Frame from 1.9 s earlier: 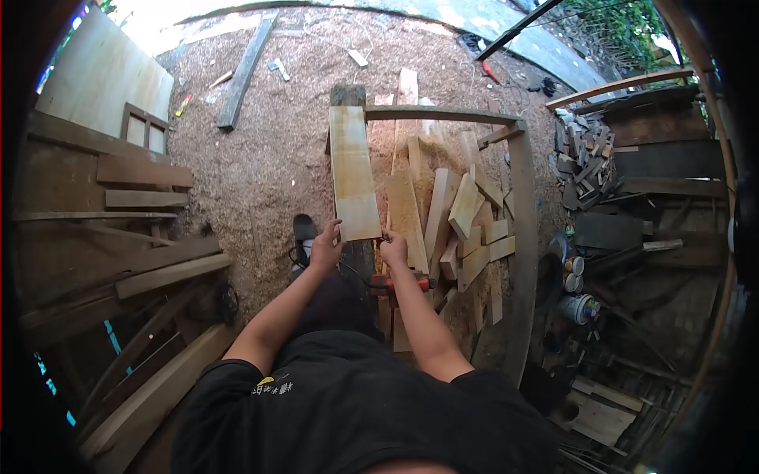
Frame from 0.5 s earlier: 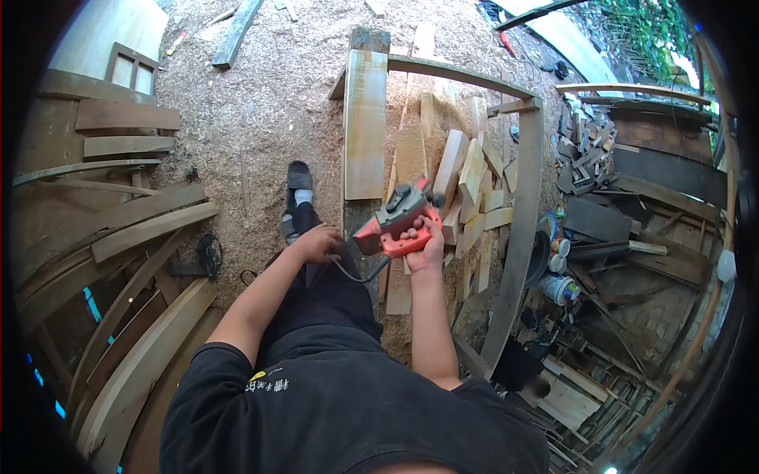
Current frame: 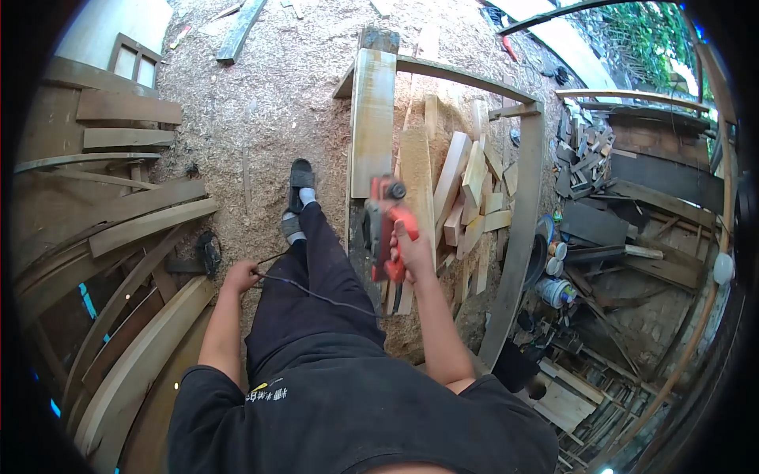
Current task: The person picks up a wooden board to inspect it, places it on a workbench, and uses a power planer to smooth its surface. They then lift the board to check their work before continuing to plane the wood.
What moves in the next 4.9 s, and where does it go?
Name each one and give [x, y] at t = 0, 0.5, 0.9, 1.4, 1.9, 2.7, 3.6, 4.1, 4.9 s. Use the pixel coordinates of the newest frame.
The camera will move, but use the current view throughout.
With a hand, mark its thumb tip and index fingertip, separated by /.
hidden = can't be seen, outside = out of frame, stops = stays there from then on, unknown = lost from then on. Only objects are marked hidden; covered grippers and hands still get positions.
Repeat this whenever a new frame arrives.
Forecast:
red electric planer: [389, 229] [365, 238] [363, 229] [362, 182] [375, 199] [380, 231] [394, 168] [375, 224] [375, 172]
black power cord: [315, 295] [315, 306] [313, 298] [311, 275] [318, 283] [321, 295] [333, 256] [323, 286] [326, 256]
left hand: [264, 275]/[257, 273] [267, 279]/[263, 280] [265, 271]/[261, 273] [264, 264]/[265, 269] [265, 273]/[263, 278] [272, 274]/[265, 274] [280, 265]/[274, 266] [272, 276]/[266, 276] [268, 262]/[261, 262]
right hand: [401, 219]/[395, 229] [380, 236]/[369, 249] [375, 229]/[364, 242] [374, 176]/[362, 193] [394, 193]/[381, 207] [399, 229]/[387, 242] [415, 164]/[401, 178] [393, 226]/[382, 237] [393, 163]/[380, 178]

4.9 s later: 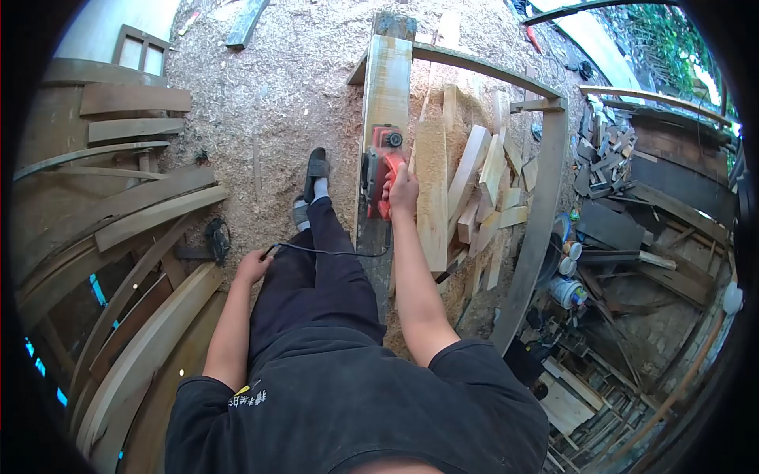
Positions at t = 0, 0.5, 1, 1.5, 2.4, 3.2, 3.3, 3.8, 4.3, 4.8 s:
light wooden board: [387, 107] [387, 107] [387, 107] [387, 107] [390, 117] [430, 65] stops
red electric planer: [383, 172] [421, 231] [425, 251] [425, 249] [417, 263] stops
black power cord: [332, 252] [343, 272] [363, 263] [372, 274] [372, 274] hidden hidden hidden hidden hidden
left hand: [272, 258]/[266, 258] [289, 249]/[294, 242] [343, 218]/[342, 210] [369, 185]/[385, 160] [369, 207]/[368, 178] [439, 75]/[420, 70] [439, 77]/[420, 72] stops
right hand: [404, 162]/[389, 177] [452, 222]/[433, 223] [449, 251]/[434, 250] [440, 251]/[437, 253] [403, 201]/[410, 186] [494, 98]/[496, 102] stops

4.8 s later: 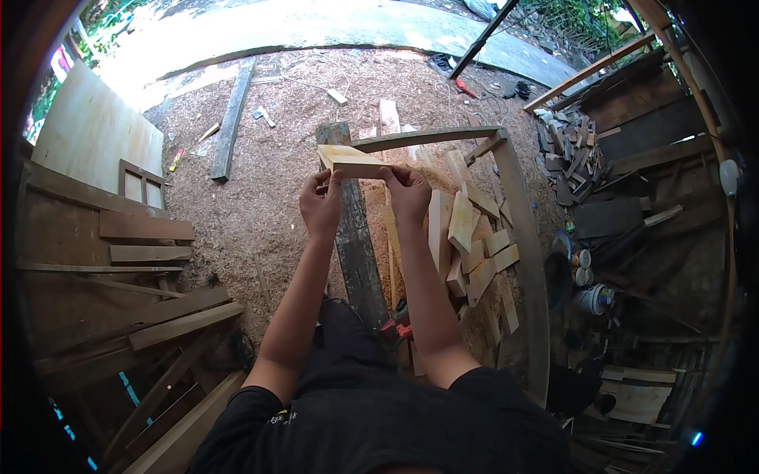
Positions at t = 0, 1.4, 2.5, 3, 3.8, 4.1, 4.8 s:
light wooden board: [353, 161] [332, 192] [347, 194] [347, 187] [350, 171] [351, 172] [359, 175]
left hand: [337, 173]/[331, 174] [308, 237]/[309, 230] [349, 219]/[345, 206] [345, 219]/[342, 199] [344, 191]/[344, 173] [345, 191]/[344, 174] [356, 198]/[353, 179]
right hand: [384, 170]/[389, 170] [359, 230]/[360, 224] [370, 248]/[371, 224] [358, 231]/[358, 199] unknown

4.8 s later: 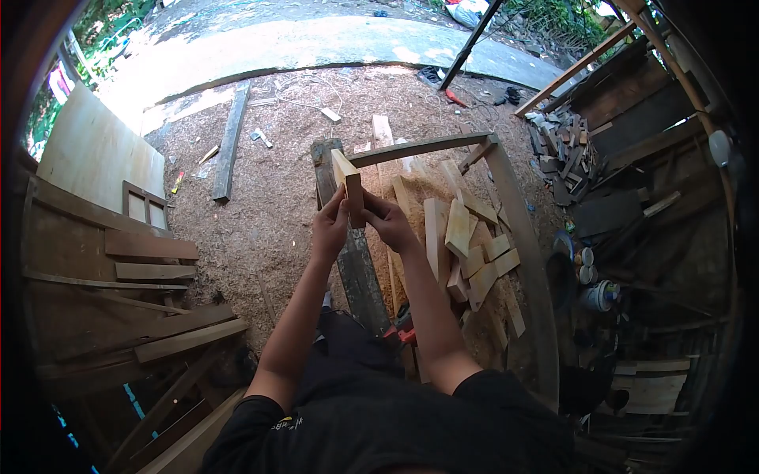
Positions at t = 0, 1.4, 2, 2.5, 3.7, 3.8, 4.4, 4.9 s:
light wooden board: [349, 182] [354, 240] [351, 247] [343, 222] stops
red electric planer: [402, 327] [402, 327] [402, 327] [402, 327] [372, 235] [364, 223] [353, 224] [355, 222]
black power cord: hidden hidden hidden hidden [367, 325] [358, 323] [348, 332] [347, 322]
left hand: [346, 202]/[342, 186] [355, 294]/[340, 273] [348, 302]/[346, 284] [345, 278]/[347, 262] [343, 335]/[338, 325] [327, 333]/[320, 326] [306, 331]/[302, 330] [314, 312]/[311, 312]

